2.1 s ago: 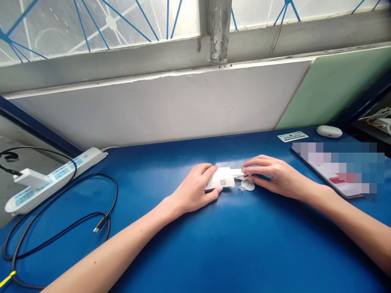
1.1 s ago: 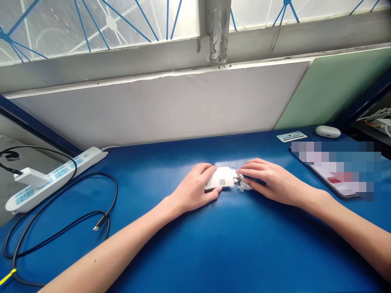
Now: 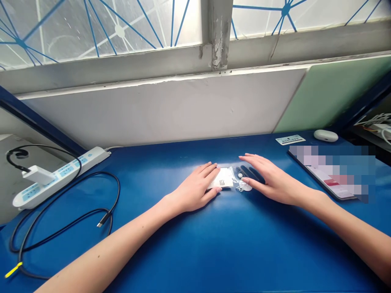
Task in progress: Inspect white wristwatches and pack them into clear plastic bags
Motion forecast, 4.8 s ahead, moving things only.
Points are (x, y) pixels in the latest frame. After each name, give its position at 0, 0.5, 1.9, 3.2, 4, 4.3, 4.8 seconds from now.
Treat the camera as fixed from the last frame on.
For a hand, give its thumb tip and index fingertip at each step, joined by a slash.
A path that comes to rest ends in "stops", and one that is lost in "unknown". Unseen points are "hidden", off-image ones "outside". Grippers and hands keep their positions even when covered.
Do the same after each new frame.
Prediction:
right hand: (245, 180)/(238, 162) (240, 189)/(231, 174) (238, 181)/(231, 180) (234, 190)/(225, 178) (235, 186)/(226, 170) (236, 187)/(229, 171) (244, 174)/(232, 170)

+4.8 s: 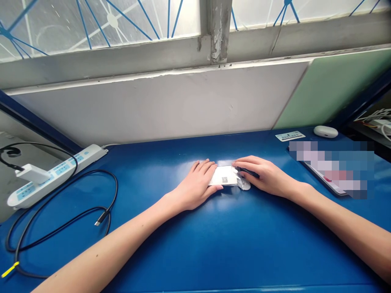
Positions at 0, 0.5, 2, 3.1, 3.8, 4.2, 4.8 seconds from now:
clear plastic bag with white label and tag: (224, 176) (233, 164) (230, 179) stops
left hand: (223, 187)/(220, 169) (219, 183)/(219, 163) (223, 201)/(221, 165) stops
right hand: (244, 172)/(232, 167) (255, 160)/(249, 161) (244, 198)/(233, 159) (243, 199)/(233, 158) (245, 197)/(235, 156) (245, 195)/(234, 157) (243, 189)/(233, 158)

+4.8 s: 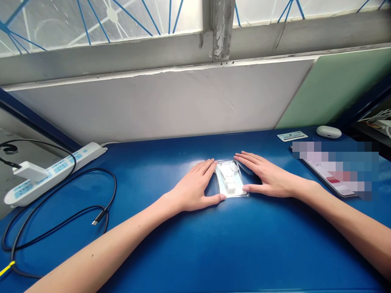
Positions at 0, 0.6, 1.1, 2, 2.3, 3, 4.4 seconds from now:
left hand: (225, 200)/(218, 164) (224, 199)/(217, 163) (224, 195)/(220, 163) (221, 191)/(220, 166) (221, 190)/(215, 164) (217, 192)/(214, 163) (216, 193)/(212, 163)
right hand: (244, 189)/(233, 157) (241, 187)/(233, 158) (240, 183)/(235, 158) (239, 182)/(232, 162) (238, 184)/(230, 165) (244, 189)/(234, 158) (245, 188)/(234, 160)

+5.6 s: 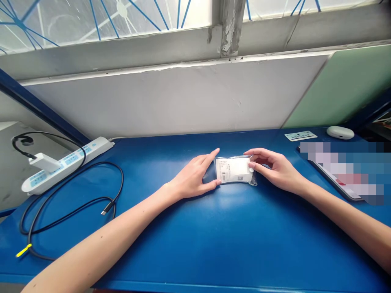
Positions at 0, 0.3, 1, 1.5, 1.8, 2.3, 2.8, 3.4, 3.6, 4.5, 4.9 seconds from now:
left hand: (218, 183)/(219, 150) (221, 188)/(220, 161) (222, 188)/(219, 162) (222, 187)/(219, 163) (222, 187)/(218, 162) (222, 187)/(218, 162) (221, 187)/(218, 162) (222, 187)/(218, 162) (221, 188)/(217, 162) (224, 192)/(221, 165) (224, 190)/(221, 165)
right hand: (249, 164)/(244, 157) (248, 171)/(242, 161) (251, 182)/(240, 162) (250, 182)/(239, 163) (249, 184)/(240, 160) (250, 188)/(240, 160) (249, 184)/(241, 158) (248, 186)/(241, 160) (248, 185)/(241, 160) (241, 177)/(233, 163) (247, 172)/(234, 159)

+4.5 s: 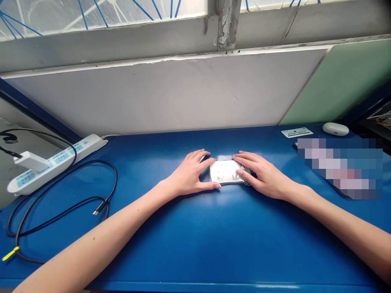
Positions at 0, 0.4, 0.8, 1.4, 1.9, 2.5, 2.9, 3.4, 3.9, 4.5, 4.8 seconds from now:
left hand: (220, 190)/(217, 163) (220, 188)/(217, 163) (220, 188)/(217, 165) (215, 180)/(215, 162) (219, 182)/(218, 161) stops
right hand: (237, 174)/(229, 160) (243, 169)/(231, 157) (246, 167)/(230, 159) (245, 169)/(236, 164) (242, 173)/(234, 165) (239, 176)/(233, 168) (238, 176)/(234, 171) (240, 176)/(234, 170) (245, 174)/(237, 169) (242, 179)/(235, 164) (239, 175)/(234, 167)

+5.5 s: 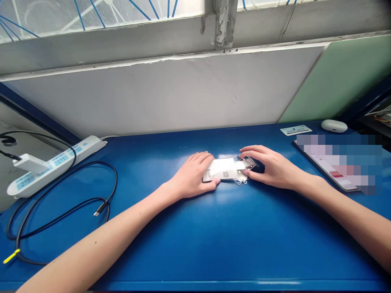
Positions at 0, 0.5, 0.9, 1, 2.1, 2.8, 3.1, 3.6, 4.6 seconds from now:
clear plastic bag with white label and tag: (223, 169) (223, 169) (223, 168) (223, 168) (226, 169) (238, 171) (238, 171) hidden hidden
white wristwatch: (239, 165) (240, 165) (242, 161) (246, 158) (244, 158) (225, 138) (228, 142) stops
left hand: (219, 182)/(218, 163) (219, 181)/(218, 163) (218, 181)/(216, 163) (218, 181)/(216, 163) (225, 172)/(228, 162) (237, 148)/(247, 161) (242, 152)/(251, 161) (237, 150)/(247, 161) (236, 152)/(247, 164)
right hand: (246, 172)/(239, 159) (246, 170)/(239, 164) (249, 164)/(241, 158) (251, 160)/(243, 155) (249, 164)/(240, 154) (225, 114)/(215, 126) (219, 129)/(206, 134) (222, 125)/(208, 130) (224, 121)/(210, 127)

